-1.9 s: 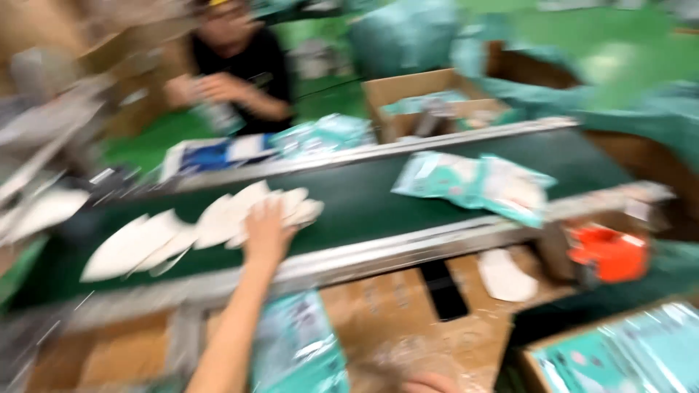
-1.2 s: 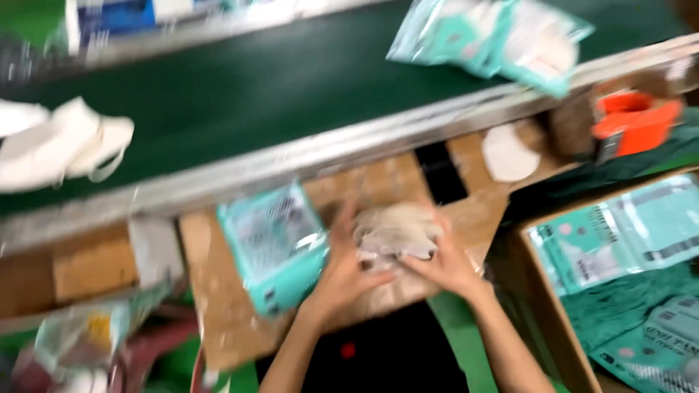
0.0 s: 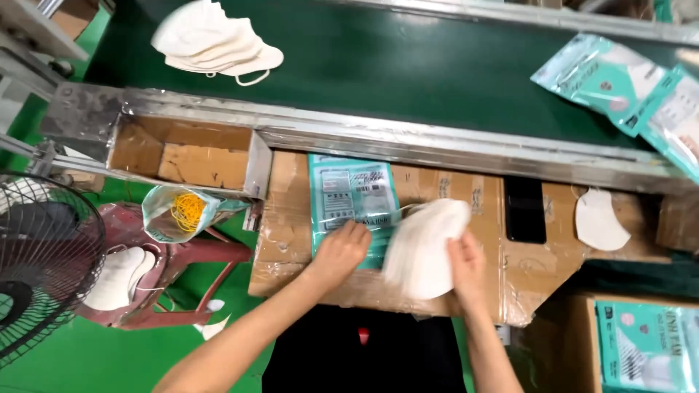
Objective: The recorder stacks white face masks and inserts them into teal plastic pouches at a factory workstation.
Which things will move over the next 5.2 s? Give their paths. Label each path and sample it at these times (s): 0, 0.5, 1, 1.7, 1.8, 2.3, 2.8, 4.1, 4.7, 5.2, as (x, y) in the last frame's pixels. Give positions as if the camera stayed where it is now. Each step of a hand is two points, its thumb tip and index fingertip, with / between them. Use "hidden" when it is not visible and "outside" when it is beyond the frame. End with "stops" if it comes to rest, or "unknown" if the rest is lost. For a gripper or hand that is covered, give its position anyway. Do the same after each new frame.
stack of white face masks: (428, 249) (399, 268) (408, 236) (409, 272) (410, 277) (410, 307) (413, 299) hidden hidden hidden
teal plastic mask pouch: (353, 207) (356, 209) (378, 198) (414, 266) (418, 266) (408, 294) (409, 285) (572, 77) stops
stack of empty teal pouches: (353, 214) (353, 214) (353, 214) (353, 214) (353, 214) (353, 214) (353, 214) (342, 219) stops
left hand: (356, 246)/(362, 236) (369, 236)/(370, 229) (393, 248)/(389, 233) (407, 277)/(407, 256) (404, 276)/(408, 255) (372, 262)/(372, 249) (400, 266)/(399, 263) (314, 232)/(300, 210) (308, 233)/(295, 216) (306, 230)/(294, 214)
right hand: (449, 240)/(446, 226) (406, 251)/(414, 248) (419, 234)/(432, 216) (430, 278)/(448, 260) (429, 277)/(446, 261) (469, 263)/(469, 262) (430, 275)/(433, 261) (418, 209)/(426, 194) (426, 221)/(437, 211) (420, 215)/(430, 205)

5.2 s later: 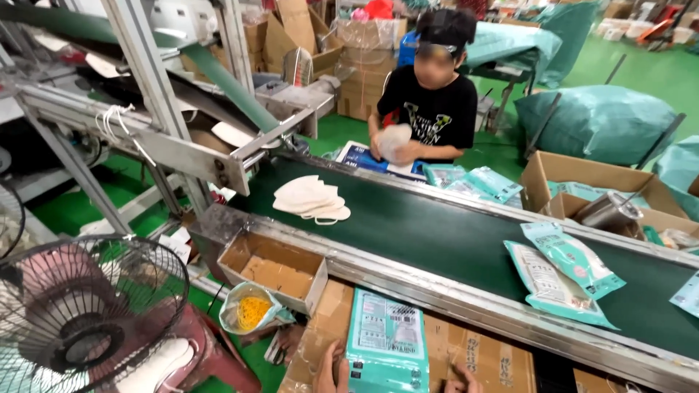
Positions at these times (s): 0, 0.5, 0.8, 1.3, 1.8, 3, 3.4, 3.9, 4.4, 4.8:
stack of white face masks: (311, 199) (311, 199) (311, 199) (311, 199) (311, 199) outside outside outside outside outside
left hand: (343, 359)/(334, 341) (370, 353)/(359, 334) (356, 353)/(348, 336) (389, 332)/(382, 326) (379, 326)/(365, 301) outside/(530, 369) outside/(482, 368) outside/(485, 385) outside/(488, 381) outside/(478, 385)
right hand: (450, 376)/(460, 367) (477, 389)/(485, 377) (463, 374)/(471, 359) (433, 347)/(425, 333) (461, 367)/(451, 356) outside outside outside outside outside

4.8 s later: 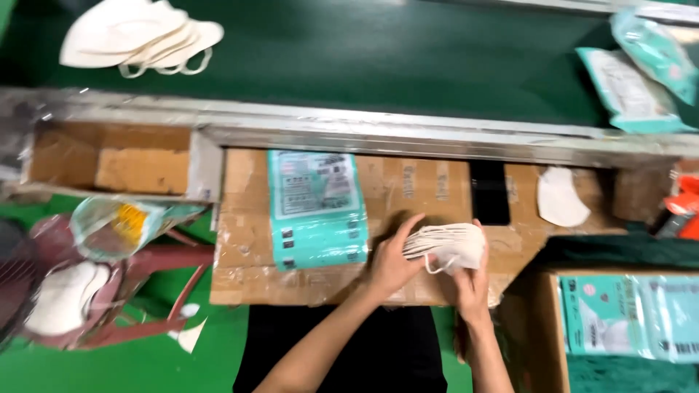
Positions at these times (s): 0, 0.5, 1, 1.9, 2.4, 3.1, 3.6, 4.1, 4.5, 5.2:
stack of white face masks: (446, 245) (432, 230) (363, 250) (374, 198) (382, 225) (396, 273) (392, 280) hidden hidden hidden
teal plastic mask pouch: (318, 206) (321, 198) (335, 182) (366, 188) (380, 241) (391, 263) (385, 270) (556, 86) (575, 71) (575, 71)
teal plastic mask pouch: hidden hidden hidden (428, 171) (428, 171) (428, 171) (428, 171) (428, 171) (428, 171) (400, 174)
left hand: (436, 259)/(422, 213) (324, 233)/(331, 221) (334, 220)/(338, 209) (373, 244)/(373, 230) (395, 254)/(398, 219) (353, 237)/(358, 228) (379, 256)/(380, 249) (340, 237)/(328, 202) (302, 236)/(315, 222) (316, 243)/(324, 235)
right hand: (445, 262)/(477, 224) (454, 227)/(448, 215) (374, 229)/(379, 218) (396, 242)/(390, 243) (407, 264)/(419, 243) (440, 241)/(440, 242) (411, 261)/(412, 258) (513, 156)/(565, 127) (406, 213)/(408, 193) (395, 198)/(403, 192)

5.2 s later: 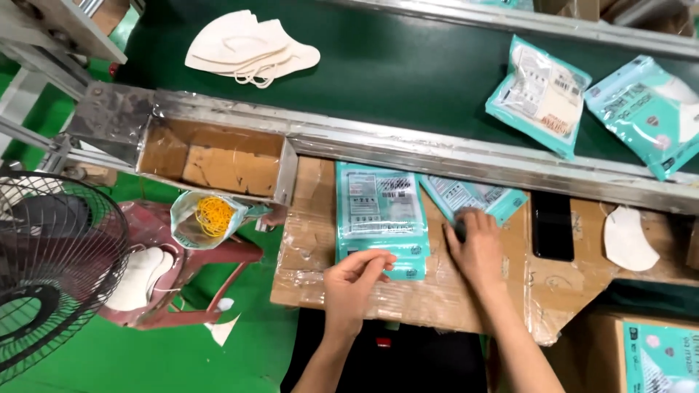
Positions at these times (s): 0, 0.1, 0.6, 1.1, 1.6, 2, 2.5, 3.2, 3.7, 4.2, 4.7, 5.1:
teal plastic mask pouch: (472, 201) (468, 201) (414, 210) (419, 220) stops
stack of white face masks: (249, 48) (249, 48) (249, 48) (249, 48) (249, 48) (249, 48) (249, 48) (249, 48) (507, 223) (498, 284) (504, 270) (502, 284)
stack of empty teal pouches: (381, 219) (381, 219) (381, 219) (381, 219) (381, 219) (381, 219) (372, 219) (409, 230) stops
left hand: (380, 260)/(387, 253) (375, 260)/(382, 252) (370, 256)/(380, 246) (375, 261)/(379, 246) (396, 264)/(404, 249) (401, 264)/(410, 250) (359, 221)/(344, 197) (419, 149)/(401, 81) (502, 251)/(521, 243) (482, 321)/(481, 241) (480, 301)/(477, 241) (486, 307)/(479, 233)
right hand: (451, 224)/(460, 218) (449, 224)/(458, 220) (395, 204)/(399, 202) (385, 253)/(383, 244) (410, 256)/(416, 250) (484, 270)/(488, 272) (473, 236)/(477, 220) (447, 226)/(442, 211) (531, 271)/(567, 241) (492, 303)/(526, 262) (492, 294)/(553, 247) (483, 299)/(536, 252)

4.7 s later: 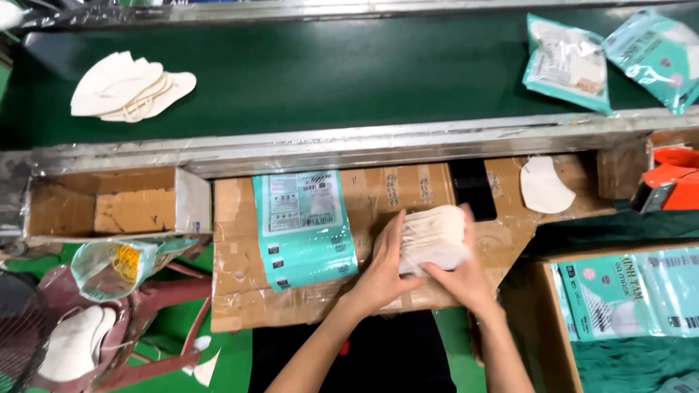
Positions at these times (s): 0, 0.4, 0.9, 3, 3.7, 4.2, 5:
teal plastic mask pouch: (305, 226) (305, 226) (295, 223) (344, 267) (369, 292) (454, 165) (505, 96)
stack of white face masks: (434, 240) (435, 254) (447, 231) hidden (367, 300) hidden hidden
left hand: (420, 275)/(403, 218) (425, 279)/(402, 210) (336, 261)/(339, 245) (321, 264)/(325, 251) (342, 267)/(340, 263) (312, 232)/(285, 197) (261, 219)/(250, 196)
right hand: (426, 266)/(470, 207) (423, 272)/(461, 215) (461, 237)/(461, 222) (385, 274)/(385, 258) (402, 263)/(402, 262) (458, 176)/(469, 179) (321, 243)/(343, 201)

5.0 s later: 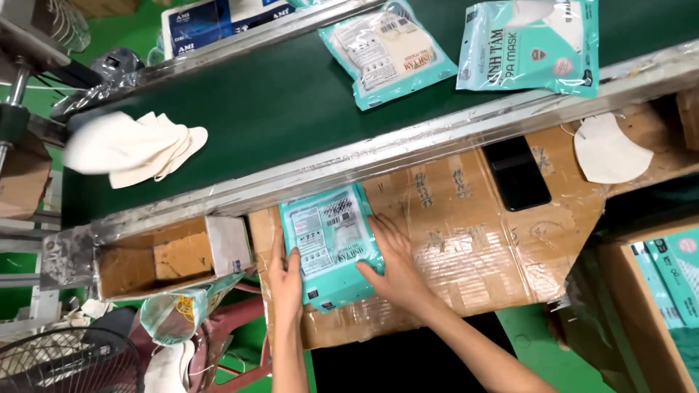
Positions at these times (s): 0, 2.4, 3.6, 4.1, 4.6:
stack of empty teal pouches: (331, 247) (354, 281) outside (307, 355) (331, 263)
left hand: (298, 250)/(283, 229) (323, 301)/(345, 292) outside (299, 379)/(276, 333) (307, 267)/(300, 249)
right hand: (359, 265)/(370, 217) (374, 262)/(364, 250) (156, 311)/(153, 319) (179, 282)/(159, 280) (379, 241)/(374, 221)

